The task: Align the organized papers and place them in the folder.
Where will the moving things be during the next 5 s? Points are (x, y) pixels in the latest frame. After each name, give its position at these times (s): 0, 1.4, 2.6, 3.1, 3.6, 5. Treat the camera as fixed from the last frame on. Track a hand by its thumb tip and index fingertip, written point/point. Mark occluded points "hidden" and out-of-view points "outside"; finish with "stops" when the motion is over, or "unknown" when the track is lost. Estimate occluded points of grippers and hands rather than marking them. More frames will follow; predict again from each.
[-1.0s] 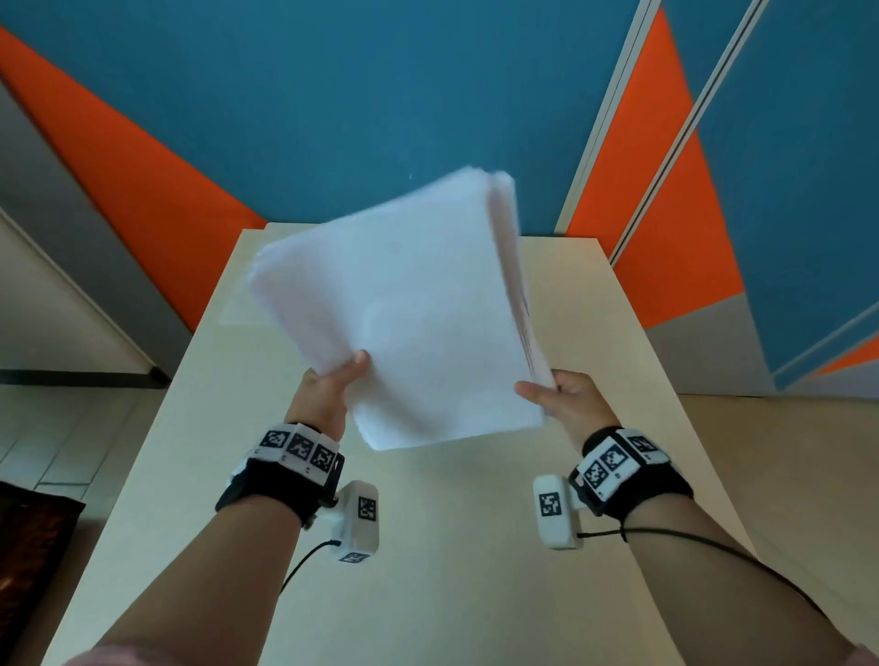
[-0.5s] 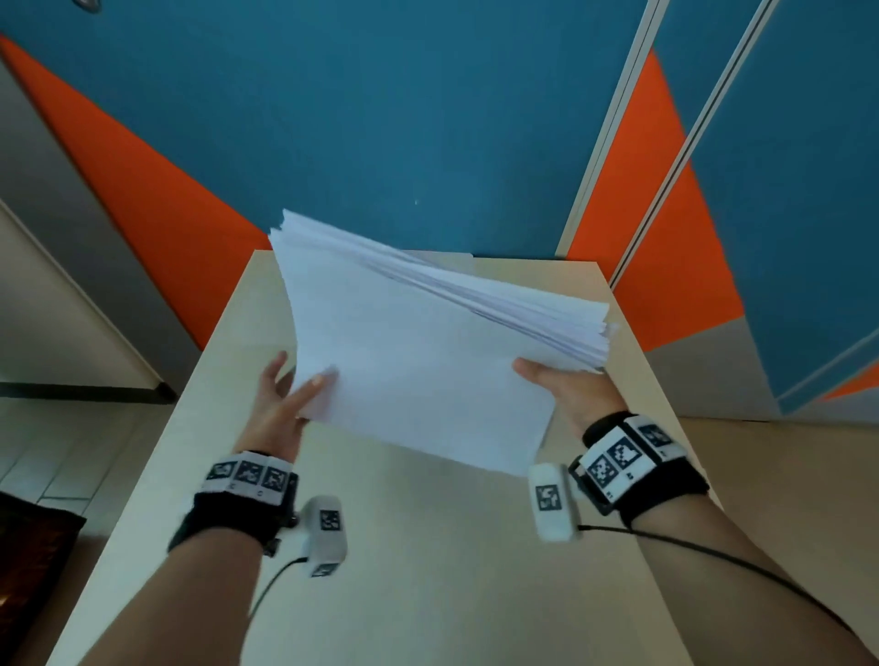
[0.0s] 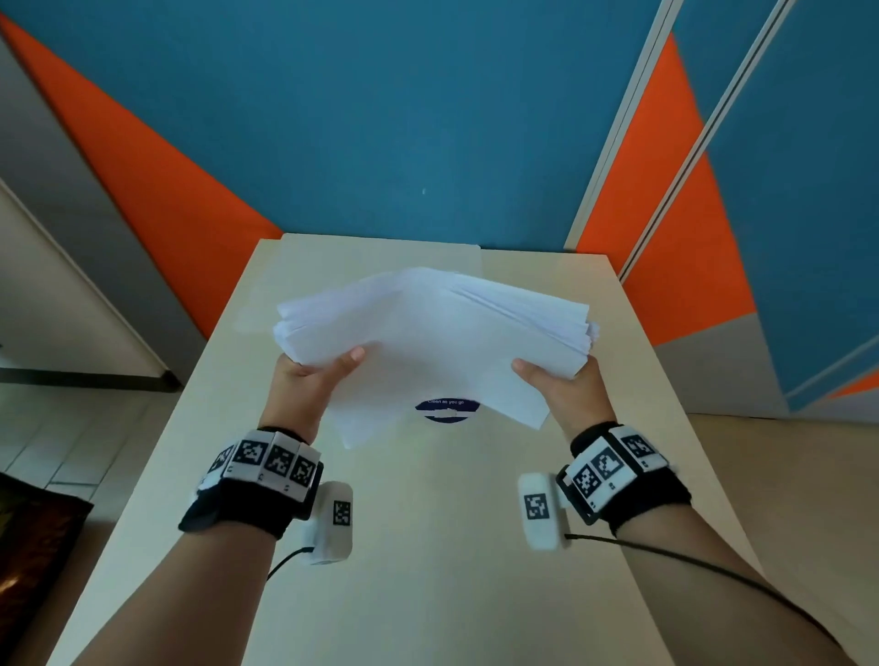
stack of white paper: (434, 343) (440, 384) (430, 387) (450, 344) (445, 339) (457, 386)
left hand: (364, 359)/(358, 336) (333, 323)/(345, 333) (343, 353)/(356, 347) (346, 391)/(367, 372) (344, 399)/(359, 375) (374, 289)/(379, 312)
right hand: (514, 365)/(526, 353) (555, 353)/(552, 351) (538, 346)/(550, 322) (518, 375)/(518, 343) (505, 354)/(504, 334) (544, 316)/(557, 310)

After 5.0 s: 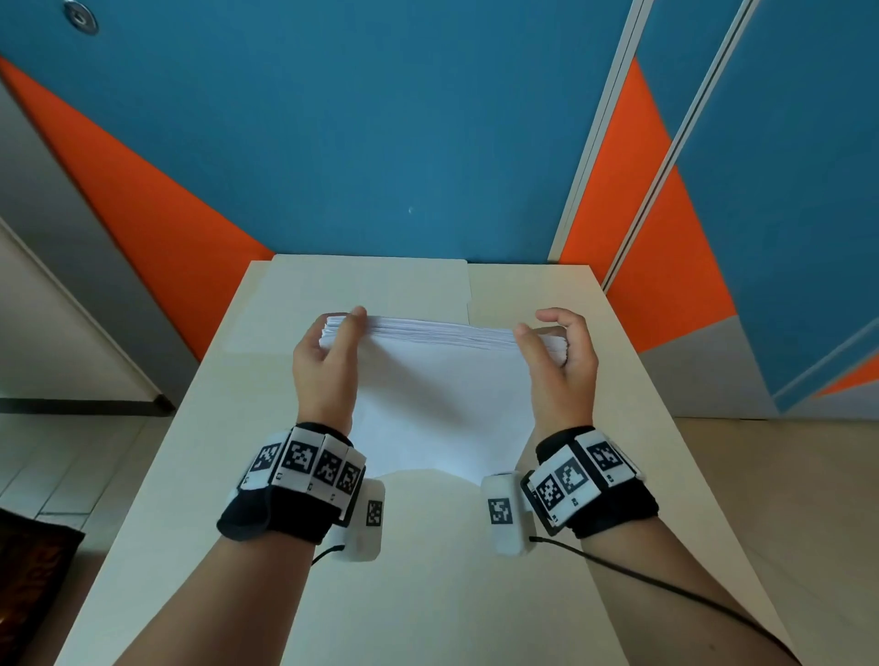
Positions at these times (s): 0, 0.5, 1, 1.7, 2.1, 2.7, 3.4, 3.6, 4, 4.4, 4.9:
stack of white paper: (442, 394) (440, 398) (437, 388) (413, 365) (454, 323) (449, 314) (469, 353) (482, 393) (487, 446) (471, 460) (468, 457)
translucent cream folder: (354, 295) (354, 295) (354, 295) (354, 295) (354, 295) (354, 287) (372, 341) (376, 395) (385, 473) (383, 486) (382, 482)
left hand: (360, 305)/(365, 327) (403, 423)/(394, 393) (396, 403)/(388, 392) (370, 364)/(368, 377) (323, 322)/(323, 340) (285, 332)/(242, 355) (255, 415)/(253, 414) (246, 472)/(246, 472) (220, 561)/(218, 557) (210, 572)/(208, 573) (210, 572)/(209, 576)
right hand: (521, 324)/(534, 318) (483, 429)/(488, 412) (476, 418)/(488, 419) (439, 387)/(450, 376) (490, 345)/(494, 340) (481, 329)/(486, 330) (510, 380)/(510, 376) (527, 428)/(528, 414) (541, 484)/(535, 468) (524, 499)/(522, 484) (519, 489)/(520, 475)

